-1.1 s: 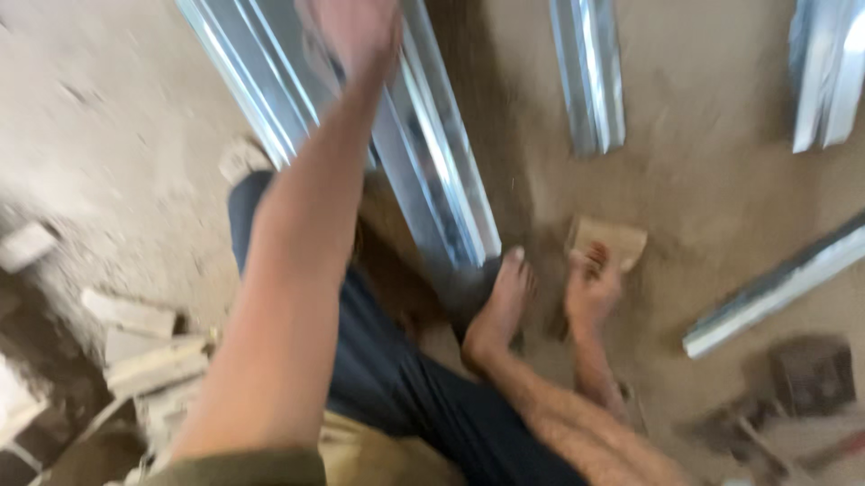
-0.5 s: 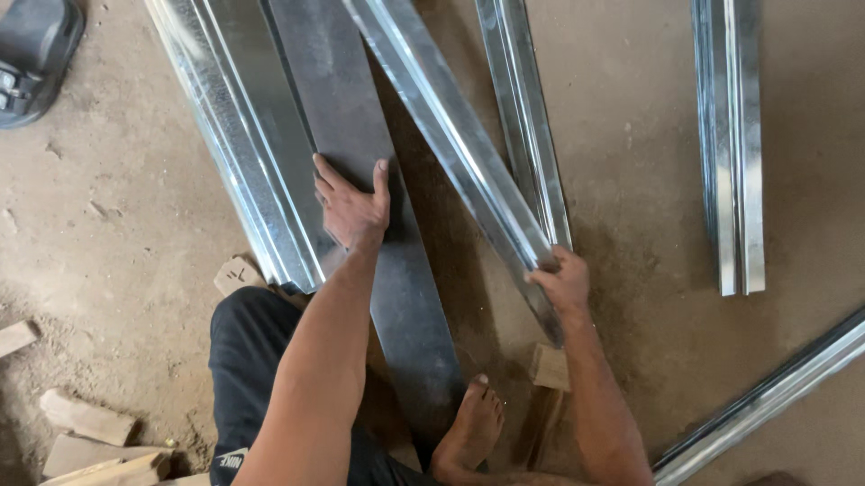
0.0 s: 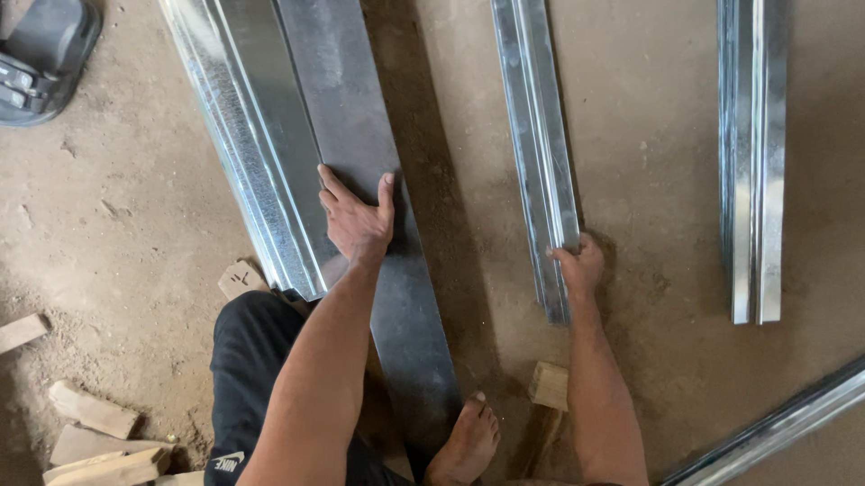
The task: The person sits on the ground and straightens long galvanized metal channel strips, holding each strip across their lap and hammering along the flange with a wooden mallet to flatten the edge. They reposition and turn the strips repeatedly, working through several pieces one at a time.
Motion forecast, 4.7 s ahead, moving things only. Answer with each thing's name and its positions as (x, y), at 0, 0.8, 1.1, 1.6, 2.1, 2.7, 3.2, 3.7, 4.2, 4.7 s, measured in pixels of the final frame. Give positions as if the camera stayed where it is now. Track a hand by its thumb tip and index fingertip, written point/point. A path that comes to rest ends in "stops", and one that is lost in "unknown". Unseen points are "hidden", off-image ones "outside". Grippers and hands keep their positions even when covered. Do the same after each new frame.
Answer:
galvanized metal channel strip: (538, 149) (534, 256) stops
galvanized metal channel strip: (757, 155) (761, 178) (762, 188) (602, 211) (504, 216) (381, 207) (402, 234) (404, 234) (413, 268) (411, 285)
wooden mallet: (549, 397) (549, 397) (549, 397) (549, 397) (549, 397) (549, 397) (549, 397) (549, 397) (549, 397) (576, 429)
left hand: (391, 174)/(317, 168) (384, 170)/(314, 161) (383, 169)/(313, 161) (500, 178)/(467, 143) (520, 201)/(510, 195) (413, 153)/(342, 108) (413, 168)/(367, 125) (406, 170)/(365, 125) (445, 188)/(416, 148) (486, 316)/(443, 317)
right hand: (551, 248)/(563, 236) (784, 300)/(773, 294) (766, 301)/(759, 296) (521, 330)/(529, 317) (435, 388)/(475, 353) (420, 368)/(451, 335) (429, 379)/(458, 357) (431, 377)/(459, 357) (505, 393)/(538, 386) (546, 484)/outside

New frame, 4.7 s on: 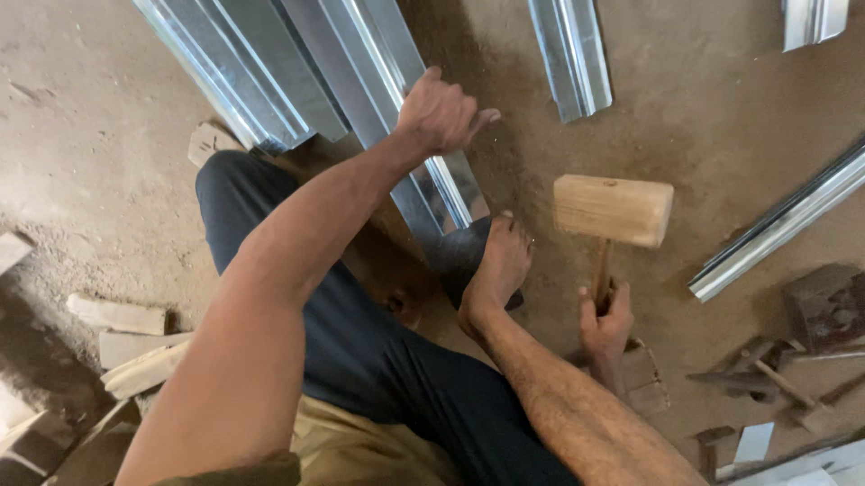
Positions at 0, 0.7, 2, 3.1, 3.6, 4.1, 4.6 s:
galvanized metal channel strip: (397, 84) (401, 94) (381, 40) outside outside outside outside
wooden mallet: (610, 227) (711, 223) (622, 181) outside outside outside outside
left hand: (494, 115)/(444, 134) (492, 111)/(446, 127) (476, 76)/(449, 71) outside outside outside outside
right hand: (584, 289)/(596, 290) (509, 226)/(506, 227) (561, 229)/(551, 252) outside outside outside outside

